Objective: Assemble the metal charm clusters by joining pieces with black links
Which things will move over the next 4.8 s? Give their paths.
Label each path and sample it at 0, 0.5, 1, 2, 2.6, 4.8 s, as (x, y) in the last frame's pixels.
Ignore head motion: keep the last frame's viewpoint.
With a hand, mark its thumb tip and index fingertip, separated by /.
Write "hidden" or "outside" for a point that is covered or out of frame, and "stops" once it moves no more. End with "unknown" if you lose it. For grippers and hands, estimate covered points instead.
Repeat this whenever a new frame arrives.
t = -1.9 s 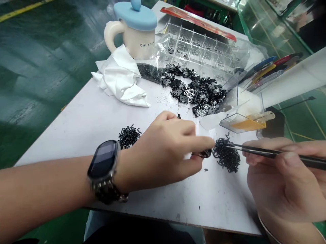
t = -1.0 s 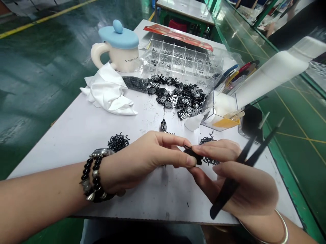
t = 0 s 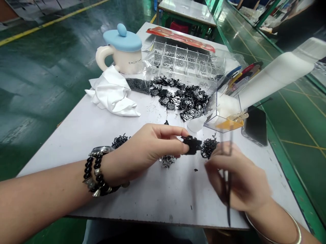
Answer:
black tweezers: (227, 176) (184, 174) stops
small translucent glue bottle: (197, 125) (197, 125) (197, 125) (295, 173) (282, 173) (287, 136)
black metal charm cluster: (192, 145) (182, 132) (185, 138) (195, 171) (195, 170) (193, 167)
left hand: (192, 149)/(195, 142) (184, 134)/(183, 130) (185, 139)/(186, 134) (196, 175)/(196, 172) (195, 175)/(195, 175) (192, 171)/(190, 170)
right hand: (210, 167)/(205, 170) (202, 159)/(190, 151) (195, 126)/(205, 121) unknown

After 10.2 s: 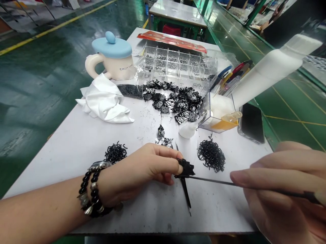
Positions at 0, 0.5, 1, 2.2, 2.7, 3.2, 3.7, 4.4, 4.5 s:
left hand: (184, 173)/(184, 172) (184, 173)/(183, 172) (183, 173)/(185, 167) (185, 173)/(190, 172) (187, 172)/(192, 172) (188, 172)/(191, 167) (187, 170)/(190, 166) stops

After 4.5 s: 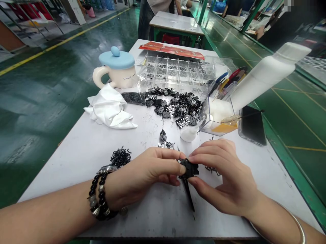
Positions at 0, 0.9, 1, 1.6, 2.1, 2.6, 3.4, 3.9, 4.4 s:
black metal charm cluster: (190, 169) (190, 168) (190, 168) (190, 169) (191, 168) (191, 171) (210, 166) hidden hidden
left hand: (190, 173)/(192, 167) (190, 170)/(190, 162) (189, 170)/(190, 162) (190, 173)/(196, 170) (192, 170)/(190, 162) (193, 174)/(190, 165) (194, 163)/(194, 159) (179, 143)/(177, 147) (152, 104)/(153, 99)
right hand: (192, 174)/(191, 163) (192, 174)/(192, 162) (192, 174)/(192, 162) (193, 176)/(192, 164) (194, 174)/(194, 164) (195, 175)/(195, 167) (226, 171)/(226, 154) unknown

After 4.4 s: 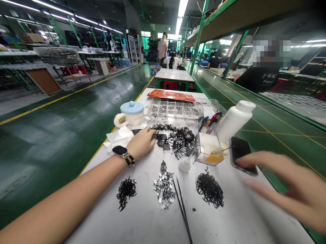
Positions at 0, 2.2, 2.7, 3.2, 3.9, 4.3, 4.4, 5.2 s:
small translucent glue bottle: (185, 163) (185, 163) (185, 163) (185, 163) (218, 156) (226, 188) (226, 187) (223, 189)
black and silver charm cluster: (164, 166) hidden hidden hidden (183, 202) stops
right hand: (240, 190)/(232, 170) (169, 203)/(166, 206) (140, 197)/(141, 200) (183, 185)/(189, 189) (225, 151)/(218, 158) (229, 186)/(233, 187) (227, 187)/(231, 188) (223, 191)/(227, 192)

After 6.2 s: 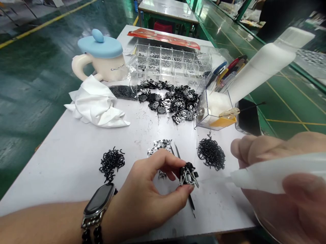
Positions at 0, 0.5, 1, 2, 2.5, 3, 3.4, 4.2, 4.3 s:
small translucent glue bottle: hidden (279, 174) (222, 126) (187, 130) stops
black and silver charm cluster: (188, 175) (189, 175) (193, 189) (189, 180) (187, 175) (182, 165) (181, 162) (183, 165) (184, 165)
left hand: (185, 184)/(184, 168) (186, 183)/(184, 169) (190, 202)/(192, 184) outside (189, 193)/(180, 170) (187, 177)/(175, 156) (185, 177)/(175, 154) (181, 175)/(188, 153) (179, 177)/(188, 155)

